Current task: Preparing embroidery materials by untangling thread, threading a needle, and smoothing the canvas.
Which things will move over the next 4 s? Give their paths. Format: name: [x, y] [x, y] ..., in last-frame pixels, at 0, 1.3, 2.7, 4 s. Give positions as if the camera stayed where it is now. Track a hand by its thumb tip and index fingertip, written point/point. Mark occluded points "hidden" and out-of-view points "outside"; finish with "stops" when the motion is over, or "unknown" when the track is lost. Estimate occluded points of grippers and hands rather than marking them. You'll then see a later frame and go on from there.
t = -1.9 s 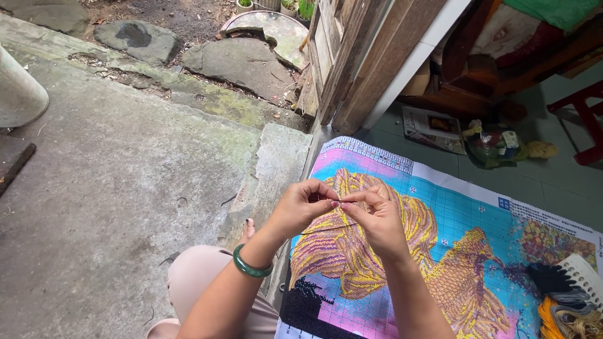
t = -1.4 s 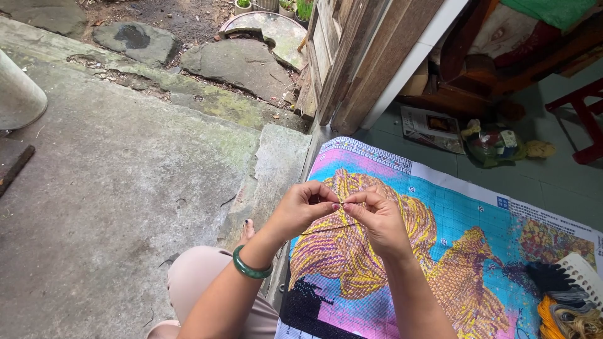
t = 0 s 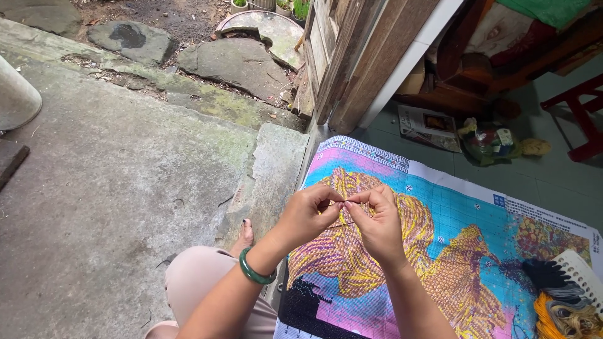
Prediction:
left hand: [338, 205]/[341, 202] [341, 205]/[343, 203] [332, 193]/[334, 198] [331, 189]/[333, 192]

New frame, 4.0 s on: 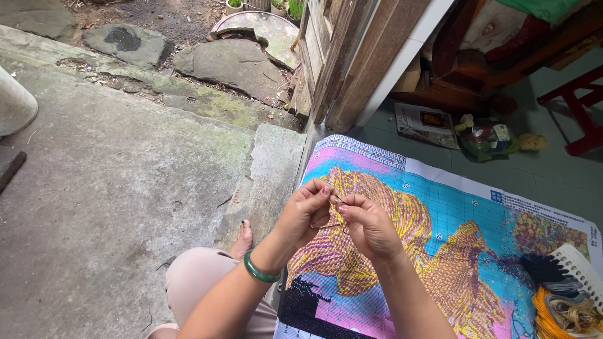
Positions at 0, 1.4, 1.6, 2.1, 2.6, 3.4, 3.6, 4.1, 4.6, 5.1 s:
black embroidery thread: [337, 200] [334, 193] [332, 194] [336, 199] [336, 200] [329, 187] [321, 183] [300, 171] [307, 166] [297, 164]
left hand: [328, 187]/[330, 190] [319, 181]/[316, 177] [319, 182]/[317, 178] [323, 191]/[322, 182] [323, 191]/[321, 182] [315, 179]/[312, 171] [304, 173]/[301, 165] [275, 169]/[274, 160] [275, 167]/[276, 175] [268, 166]/[270, 164]
right hand: [337, 208]/[337, 200] [354, 196]/[349, 201] [342, 199]/[340, 195] [352, 200]/[349, 202] [356, 198]/[350, 207] [350, 191]/[339, 194] [337, 193]/[331, 192] [325, 166]/[316, 180] [356, 155]/[346, 167] [354, 154]/[340, 160]

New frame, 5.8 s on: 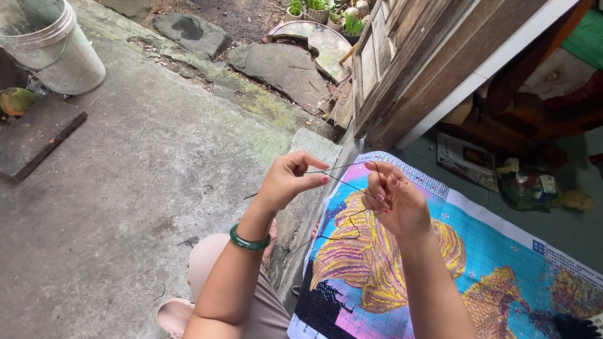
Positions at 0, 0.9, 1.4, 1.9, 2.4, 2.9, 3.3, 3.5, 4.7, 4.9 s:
black embroidery thread: [344, 167] [340, 176] [341, 179] [342, 180] [343, 181] [345, 179] [344, 181] [344, 180] [354, 179] [355, 171]
left hand: [328, 180]/[325, 167] [326, 166]/[325, 165] stops
right hand: [392, 178]/[369, 162] [349, 196]/[345, 190] [348, 195]/[347, 196] [351, 194]/[350, 196] [356, 191]/[353, 194] [357, 190]/[354, 194] [357, 192]/[352, 199] [358, 192]/[351, 199] [396, 196]/[381, 197] [403, 214]/[383, 174]

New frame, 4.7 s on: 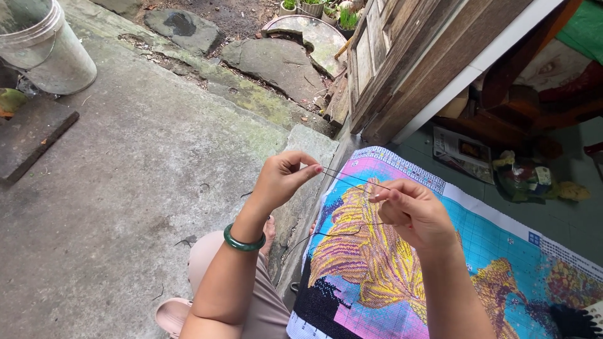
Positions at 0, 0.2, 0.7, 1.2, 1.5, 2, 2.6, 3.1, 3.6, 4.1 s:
black embroidery thread: [349, 177] [350, 169] [348, 163] [313, 164] [298, 168] [347, 226] [326, 260] [367, 286] [375, 280] [382, 276]
left hand: [322, 169]/[320, 167] [322, 169]/[320, 169] [317, 164]/[319, 159] [264, 131]/[273, 130] [220, 124]/[229, 131] [223, 142]/[236, 150] [235, 169]/[233, 182] [258, 220]/[258, 223] [258, 219]/[257, 221] [263, 220]/[273, 219]
right hand: [391, 193]/[376, 194] [397, 211]/[378, 172] [407, 212]/[378, 166] [371, 203]/[359, 197] [371, 205]/[359, 203] [408, 273]/[385, 258] outside outside outside [496, 267]/[471, 259]

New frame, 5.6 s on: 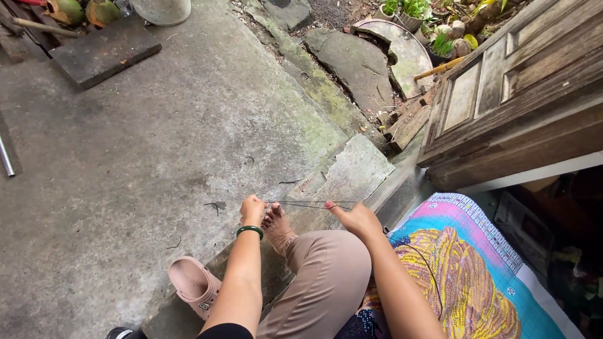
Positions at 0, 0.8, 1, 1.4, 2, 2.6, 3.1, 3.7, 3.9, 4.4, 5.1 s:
black embroidery thread: [300, 202] [308, 211] [335, 208] [401, 232] [364, 222] [410, 244] [508, 308] outside outside outside outside
left hand: [261, 203]/[264, 205] [260, 222]/[255, 222] [252, 221]/[246, 221] [352, 214]/[356, 205] [298, 207]/[299, 207] [325, 220]/[319, 216] [379, 255]/[377, 247] [484, 338]/[476, 330] outside outside outside
right hand: [320, 203]/[352, 218] [348, 225]/[367, 218] [387, 228]/[390, 214] [463, 247]/[463, 249] [468, 244]/[474, 251] [537, 300]/[547, 304] outside outside outside outside outside

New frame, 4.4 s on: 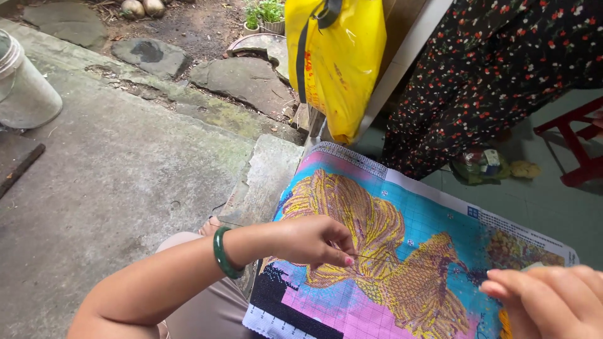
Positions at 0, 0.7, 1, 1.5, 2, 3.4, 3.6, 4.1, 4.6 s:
black embroidery thread: [410, 265] [414, 261] [413, 241] [423, 236] [427, 249] [472, 268] [478, 268] [463, 251] [476, 261]
left hand: [351, 266]/[348, 265] [333, 263]/[341, 268] [346, 247]/[328, 243] [371, 245]/[363, 245] [382, 256]/[372, 258] [437, 279]/[447, 273] [442, 271]/[451, 271] [461, 308]/[480, 234] [475, 323]/[462, 259]
right hand: [485, 283]/[490, 276] [541, 300]/[511, 311] [499, 257]/[511, 237] [485, 254]/[493, 238] [509, 248]/[510, 236] [502, 284]/[496, 294] [523, 284]/[511, 285] [547, 280]/[530, 310] [471, 256]/[493, 205]

